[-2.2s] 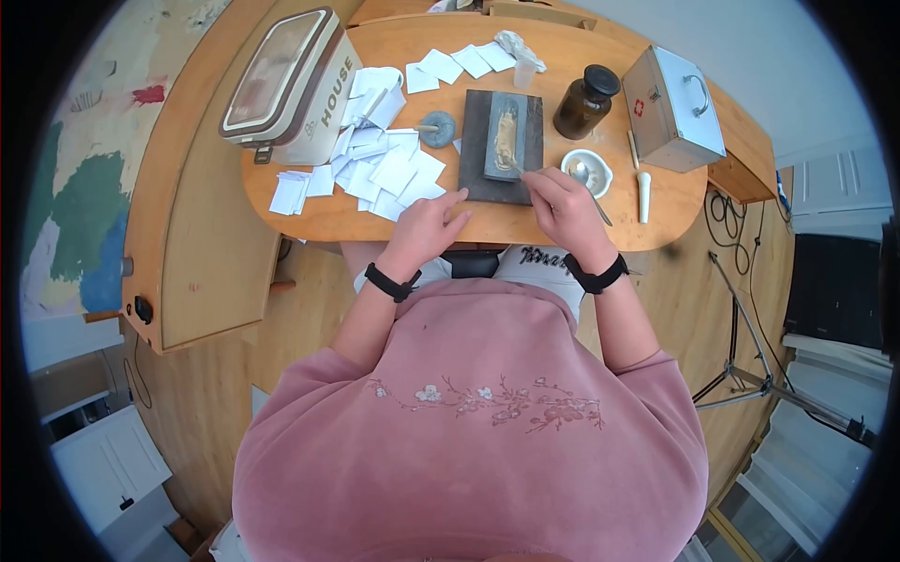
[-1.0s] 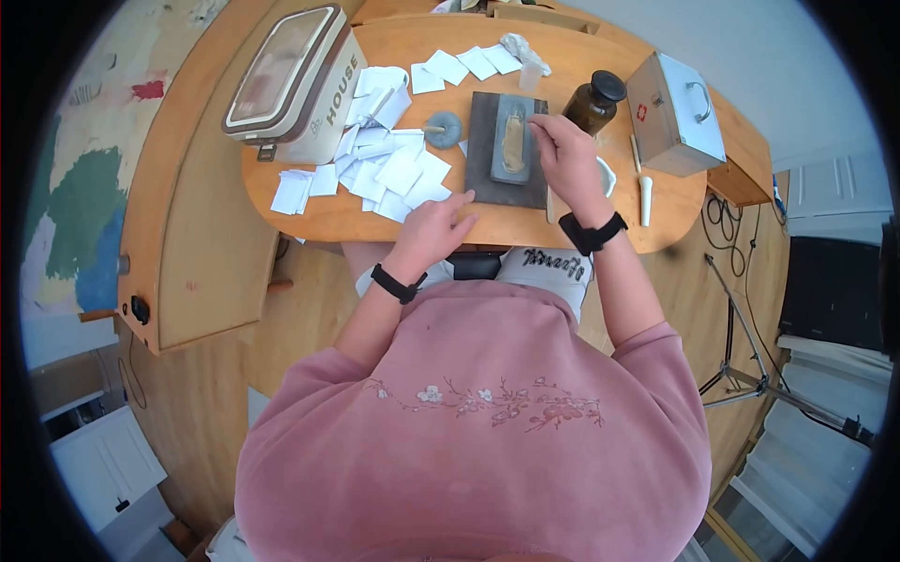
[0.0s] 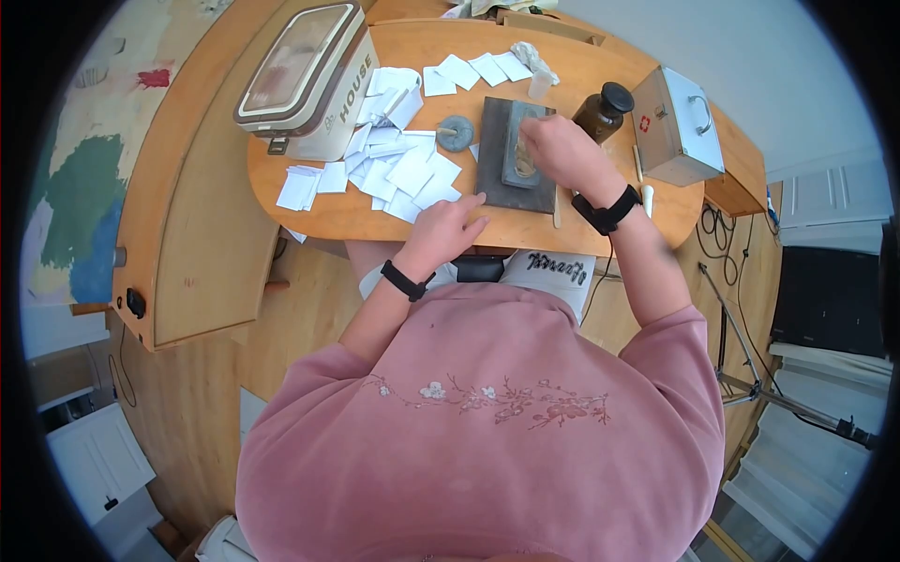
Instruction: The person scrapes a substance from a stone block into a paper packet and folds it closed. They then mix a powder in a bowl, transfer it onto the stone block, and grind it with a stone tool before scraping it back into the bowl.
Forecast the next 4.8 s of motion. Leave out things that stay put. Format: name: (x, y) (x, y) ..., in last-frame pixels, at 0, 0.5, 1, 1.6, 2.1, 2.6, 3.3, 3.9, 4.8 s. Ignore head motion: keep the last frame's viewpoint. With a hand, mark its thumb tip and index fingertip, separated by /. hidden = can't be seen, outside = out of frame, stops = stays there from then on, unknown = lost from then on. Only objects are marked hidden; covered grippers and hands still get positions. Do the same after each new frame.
small thin metal spatula: (524, 134) (525, 136) (537, 149) (551, 164) (553, 165) (540, 169) (536, 162) (533, 166) (533, 152)
right hand: (529, 135)/(538, 139) (532, 142)/(541, 147) (550, 150)/(550, 151) (558, 164)/(552, 165) (565, 159)/(556, 161) (556, 172)/(552, 168) (549, 167)/(548, 163) (546, 171)/(543, 167) (545, 163)/(544, 157)

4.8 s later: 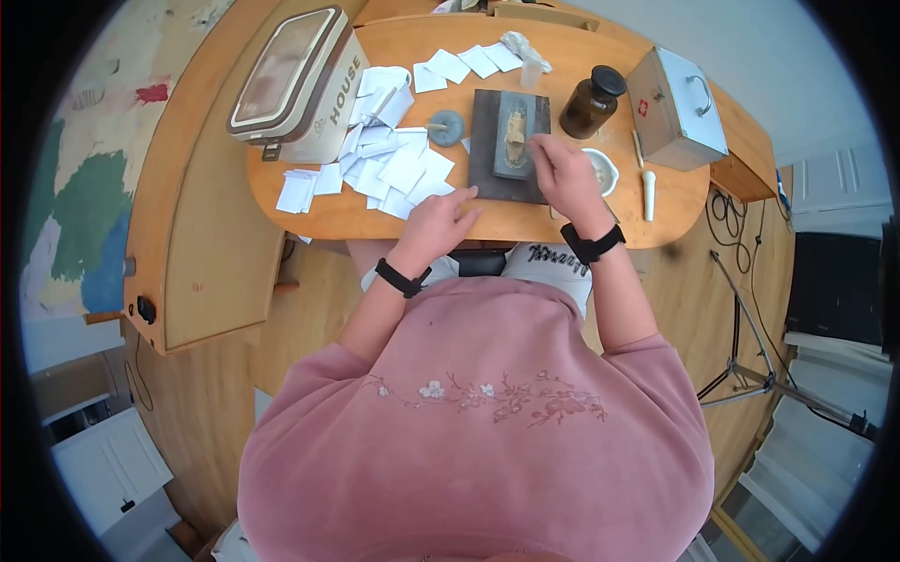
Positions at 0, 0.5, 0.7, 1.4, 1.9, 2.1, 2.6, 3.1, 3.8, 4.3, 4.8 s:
small thin metal spatula: (520, 142) (521, 157) (518, 150) (520, 153) (522, 148) (529, 134) (527, 122) (521, 120) (520, 113) stops
right hand: (533, 152)/(532, 146) (534, 161)/(531, 155) (531, 161)/(529, 157) (537, 165)/(532, 162) (537, 152)/(535, 150) (541, 136)/(539, 133) (539, 132)/(533, 124) (541, 128)/(532, 122) (532, 110)/(525, 110) stops

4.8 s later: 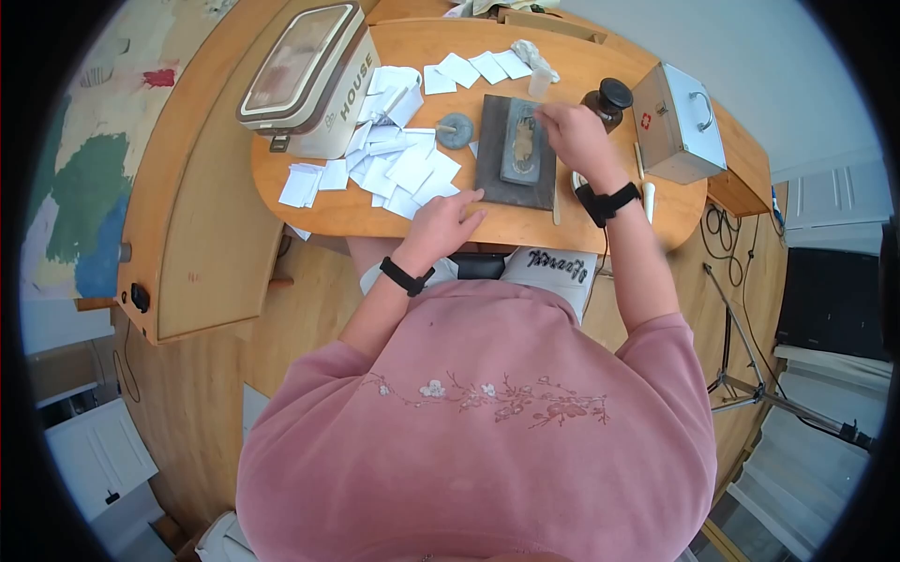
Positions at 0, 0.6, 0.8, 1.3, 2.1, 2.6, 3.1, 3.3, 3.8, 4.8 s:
small thin metal spatula: (532, 115) (535, 124) (530, 133) (532, 129) (536, 127) (534, 127) (534, 125) (539, 129) (574, 196) (627, 193)
left hand: (482, 214)/(479, 194) (483, 213)/(480, 194) (483, 213)/(479, 194) (482, 213)/(478, 194) (482, 212)/(479, 194) (482, 214)/(478, 199) (482, 214)/(478, 195) (481, 214)/(478, 194) (483, 215)/(478, 196) (442, 129)/(433, 120)
right hand: (541, 116)/(540, 115) (545, 134)/(540, 127) (539, 141)/(534, 134) (546, 138)/(541, 129) (548, 138)/(543, 130) (549, 136)/(542, 129) (544, 131)/(543, 127) (549, 137)/(548, 133) (577, 199)/(575, 187) (627, 214)/(629, 202)

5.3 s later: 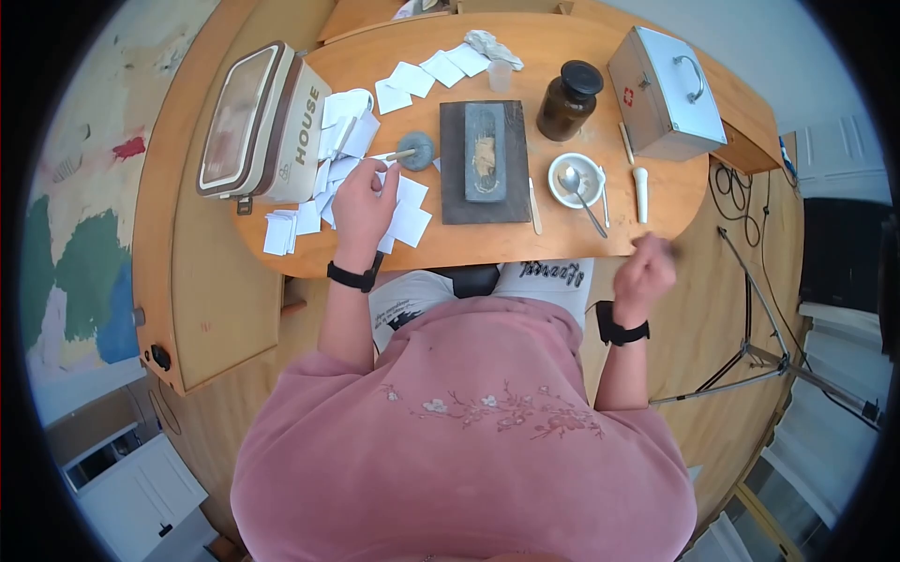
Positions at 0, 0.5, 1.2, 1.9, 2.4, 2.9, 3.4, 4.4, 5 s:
small wooden-handled brush: (534, 205) (534, 205) (550, 205) (567, 192) (512, 145) (505, 145) (493, 159) (507, 122) (505, 109)
left hand: (396, 169)/(383, 173) (404, 218)/(388, 204) (392, 229)/(374, 212) (426, 239)/(418, 219) (440, 249)/(436, 234) (447, 252)/(442, 236) (447, 255)/(442, 238) stops
right hand: (629, 234)/(631, 238) (541, 225)/(550, 230) (555, 220)/(563, 223) (554, 195)/(559, 198) (506, 139)/(506, 145) (499, 149)/(500, 157) (495, 150)/(495, 155) (498, 123)/(502, 128) (509, 98)/(509, 102)

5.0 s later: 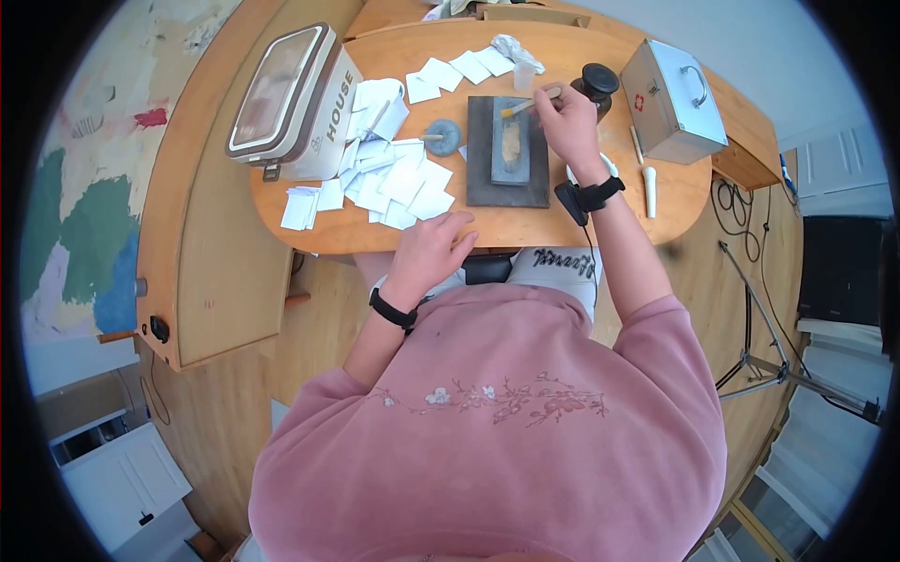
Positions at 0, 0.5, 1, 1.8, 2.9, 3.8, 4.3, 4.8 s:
small wooden-handled brush: (530, 103) (530, 109) (527, 103) (537, 103) (540, 88) (560, 99) (550, 127) (550, 157)
left hand: (472, 236)/(467, 220) (472, 237)/(468, 222) (467, 237)/(462, 221) (471, 240)/(465, 225) (470, 240)/(464, 225) (471, 244)/(464, 230) (476, 246)/(470, 232) (483, 250)/(479, 236)
right hand: (536, 91)/(535, 96) (525, 114)/(527, 109) (521, 106)/(526, 106) (527, 108)/(524, 104) (535, 90)/(536, 87) (544, 92)/(549, 93) (550, 127)/(549, 127) (547, 162)/(545, 157)

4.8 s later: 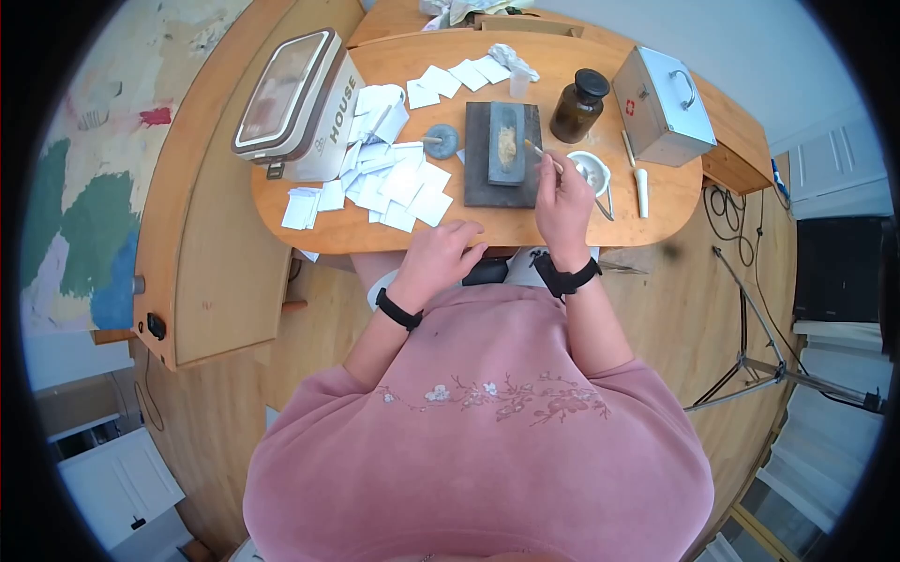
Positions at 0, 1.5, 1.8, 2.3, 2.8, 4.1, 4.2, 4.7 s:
small wooden-handled brush: (544, 156) (513, 153) (524, 130) (530, 115) (537, 109) (551, 201) (548, 206) hidden
left hand: (480, 247)/(476, 233) (480, 251)/(476, 240) (476, 249)/(470, 237) (476, 249)/(471, 237) (475, 250)/(469, 238) (490, 255)/(487, 242) (486, 253)/(483, 241) (552, 219)/(555, 171)
right hand: (542, 161)/(540, 156) (526, 151)/(522, 147) (523, 134)/(520, 132) (523, 118)/(524, 115) (533, 111)/(534, 107) (547, 225)/(551, 202) (551, 228)/(552, 208) (567, 202)/(534, 164)

